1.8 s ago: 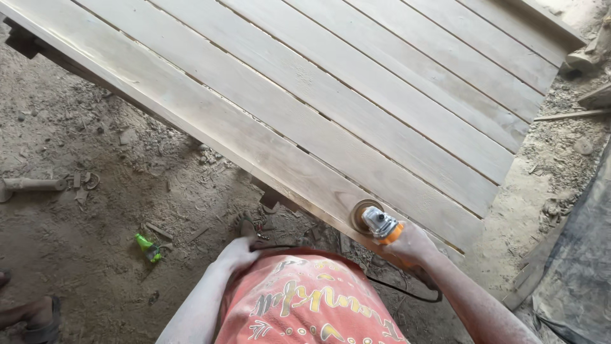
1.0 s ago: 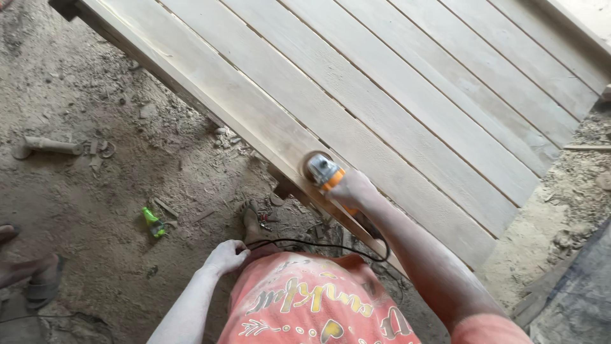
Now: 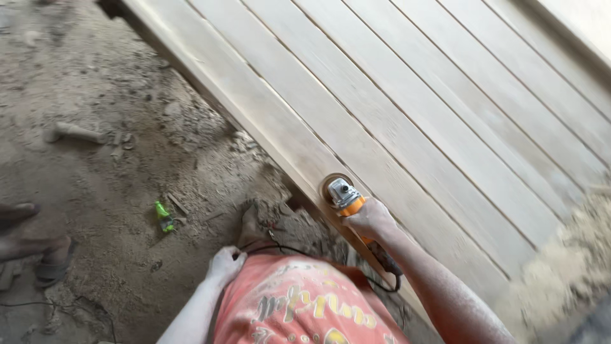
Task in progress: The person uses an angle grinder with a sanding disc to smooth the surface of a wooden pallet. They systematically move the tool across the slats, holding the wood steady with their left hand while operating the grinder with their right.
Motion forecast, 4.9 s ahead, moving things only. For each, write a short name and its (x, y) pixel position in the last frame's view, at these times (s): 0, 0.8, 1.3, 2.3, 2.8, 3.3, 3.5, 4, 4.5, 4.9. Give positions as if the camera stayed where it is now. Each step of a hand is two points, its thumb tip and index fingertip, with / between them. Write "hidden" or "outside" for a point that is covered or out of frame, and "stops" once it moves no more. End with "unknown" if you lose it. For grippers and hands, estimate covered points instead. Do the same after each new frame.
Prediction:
orange corded angle grinder: (349, 204) (204, 90) (267, 139) (271, 110) (166, 8) (206, 51) (244, 97) (320, 161) (317, 178) (235, 102)
left hand: (246, 255)/(240, 255) (139, 224)/(137, 228) (162, 209)/(160, 213) (163, 178)/(165, 185) (107, 166)/(109, 175) (68, 99)/(73, 112) (126, 94)/(133, 96) (170, 130)/(171, 134) (164, 110)/(171, 110) (182, 123)/(203, 88)
right hand: (342, 223)/(355, 216) (191, 104)/(214, 103) (257, 156)/(278, 154) (259, 127)/(278, 126) (155, 25)/(177, 25) (193, 64)/(210, 63) (228, 110)/(247, 110) (303, 170)/(319, 172) (300, 187)/(315, 183) (220, 115)/(239, 114)

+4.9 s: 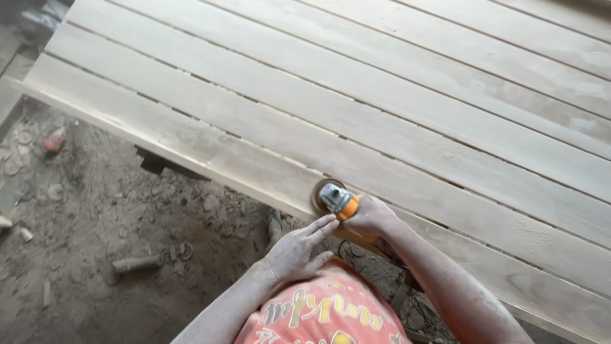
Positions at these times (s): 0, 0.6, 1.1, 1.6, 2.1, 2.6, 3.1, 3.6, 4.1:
orange corded angle grinder: (345, 204) (358, 217) (335, 214) (248, 165) (351, 212) (352, 213) (265, 168) (377, 227) (416, 252)
left hand: (330, 257)/(336, 217) (320, 263)/(330, 243) (198, 128)/(197, 127) (193, 134)/(190, 129) (209, 127)/(205, 126) (210, 127)/(207, 127) (205, 130)/(200, 128) (225, 131)/(214, 131) (233, 138)/(222, 136)
right hand: (340, 223)/(349, 212) (357, 239)/(365, 228) (327, 233)/(341, 223) (245, 185)/(262, 179) (348, 231)/(359, 222) (346, 232)/(360, 222) (265, 191)/(278, 186) (373, 245)/(385, 233) (409, 273)/(421, 260)

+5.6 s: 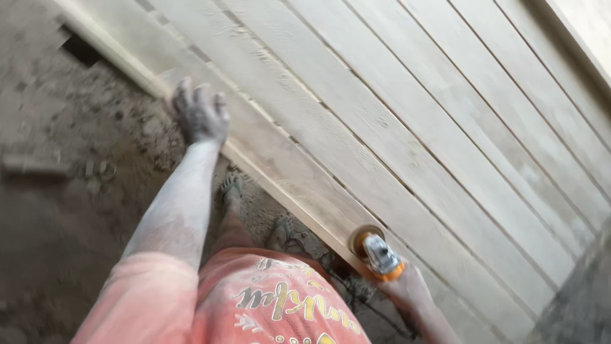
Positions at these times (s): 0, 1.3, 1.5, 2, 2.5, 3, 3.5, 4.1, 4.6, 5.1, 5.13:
orange corded angle grinder: (383, 261) (303, 186) (357, 234) (426, 276) (323, 209) (224, 149) (168, 82) (284, 154) (243, 130) (132, 55) (126, 52)
left hand: (221, 92)/(208, 89) (207, 93)/(198, 78) (213, 83)/(208, 80) (221, 83)/(218, 89) (203, 95)/(202, 82) (106, 280)/(99, 281) (111, 203)/(102, 196) (131, 63)/(87, 23) (170, 99)/(159, 118) (101, 96)/(105, 52) (95, 95)/(96, 48)
right hand: (371, 279)/(380, 267) (297, 205)/(310, 198) (348, 249)/(356, 238) (417, 291)/(425, 283) (316, 230)/(326, 218) (214, 169)/(232, 160) (159, 107)/(180, 102) (274, 175)/(288, 167) (231, 150)/(251, 148) (154, 98)/(169, 92) (147, 94)/(163, 88)

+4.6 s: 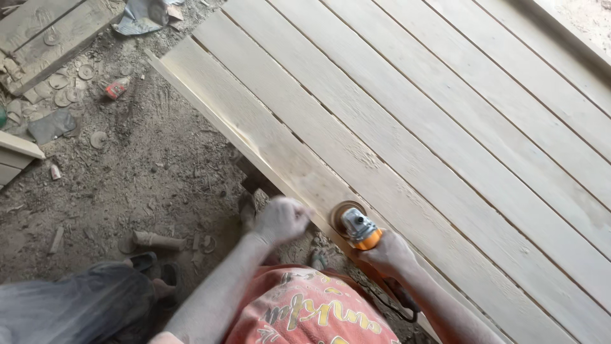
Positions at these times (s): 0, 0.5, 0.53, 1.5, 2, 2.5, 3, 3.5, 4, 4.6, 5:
orange corded angle grinder: (364, 234) (285, 178) (281, 176) (219, 152) (315, 192) (359, 224) (269, 136) (211, 88) (328, 202) (310, 169) (260, 126)
left hand: (310, 211)/(297, 224) (273, 221)/(282, 189) (268, 219)/(276, 186) (208, 200)/(202, 158) (280, 235)/(320, 200) (323, 260)/(364, 237) (235, 185)/(267, 144) (178, 132)/(203, 85) (253, 126)/(256, 123) (234, 87)/(229, 79) (207, 84)/(206, 76)
right hand: (356, 254)/(369, 250) (291, 205)/(301, 199) (286, 203)/(297, 196) (223, 170)/(238, 172) (306, 210)/(320, 207) (354, 243)/(365, 245) (266, 158)/(280, 155) (219, 117)/(233, 118) (315, 218)/(330, 210) (298, 188)/(317, 180) (247, 145)/(267, 144)

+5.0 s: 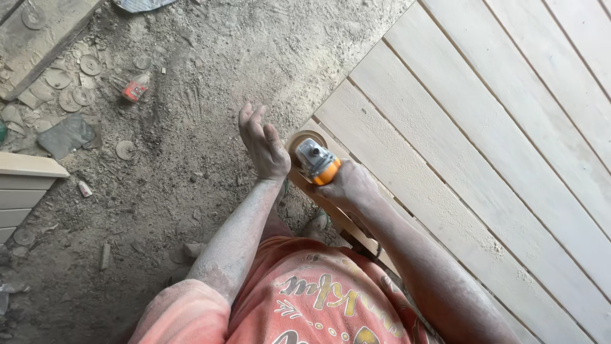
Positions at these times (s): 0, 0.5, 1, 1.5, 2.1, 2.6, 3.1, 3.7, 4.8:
orange corded angle grinder: (321, 165) (368, 208) (466, 311) (404, 237) (332, 170) (477, 315) (518, 322) (392, 186) (429, 247)
left hand: (267, 125)/(261, 107) (265, 118)/(258, 102) (280, 101)/(274, 96) (276, 98)/(267, 92) (271, 99)/(264, 90) (278, 113)/(271, 117) (271, 111)/(263, 113) (283, 124)/(283, 116) (289, 103)/(285, 101)
right hand: (308, 189)/(326, 183) (364, 231)/(374, 218) (454, 331)/(467, 311) (396, 260)/(411, 248) (331, 203)/(344, 192) (474, 335)/(481, 322) (503, 340)/(515, 339) (386, 208)/(398, 199) (417, 266)/(428, 259)

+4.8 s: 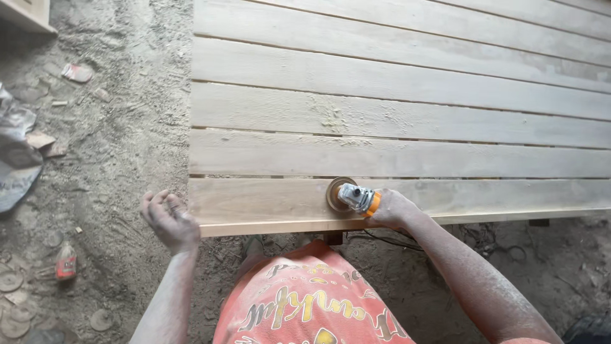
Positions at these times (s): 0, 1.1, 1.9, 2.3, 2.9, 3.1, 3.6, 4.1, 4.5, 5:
orange corded angle grinder: (363, 200) (399, 186) (270, 180) (281, 192) (278, 155) (318, 161) (437, 181) (429, 190) (345, 201) (263, 221)
left hand: (168, 194)/(165, 194) (215, 203)/(213, 201) (297, 241)/(275, 200) (281, 249)/(276, 206) (282, 217)/(272, 167) (325, 227)/(317, 175) (437, 232)/(452, 190) (431, 245)/(446, 205) (367, 263)/(355, 217) (301, 275)/(262, 246)
right hand: (366, 221)/(370, 208) (398, 207)/(403, 193) (280, 195)/(292, 187) (288, 204)/(297, 200) (278, 158)/(294, 156) (318, 166)/(334, 164) (432, 193)/(435, 190) (427, 202)/(433, 199) (352, 207)/(356, 198) (279, 218)/(284, 201)

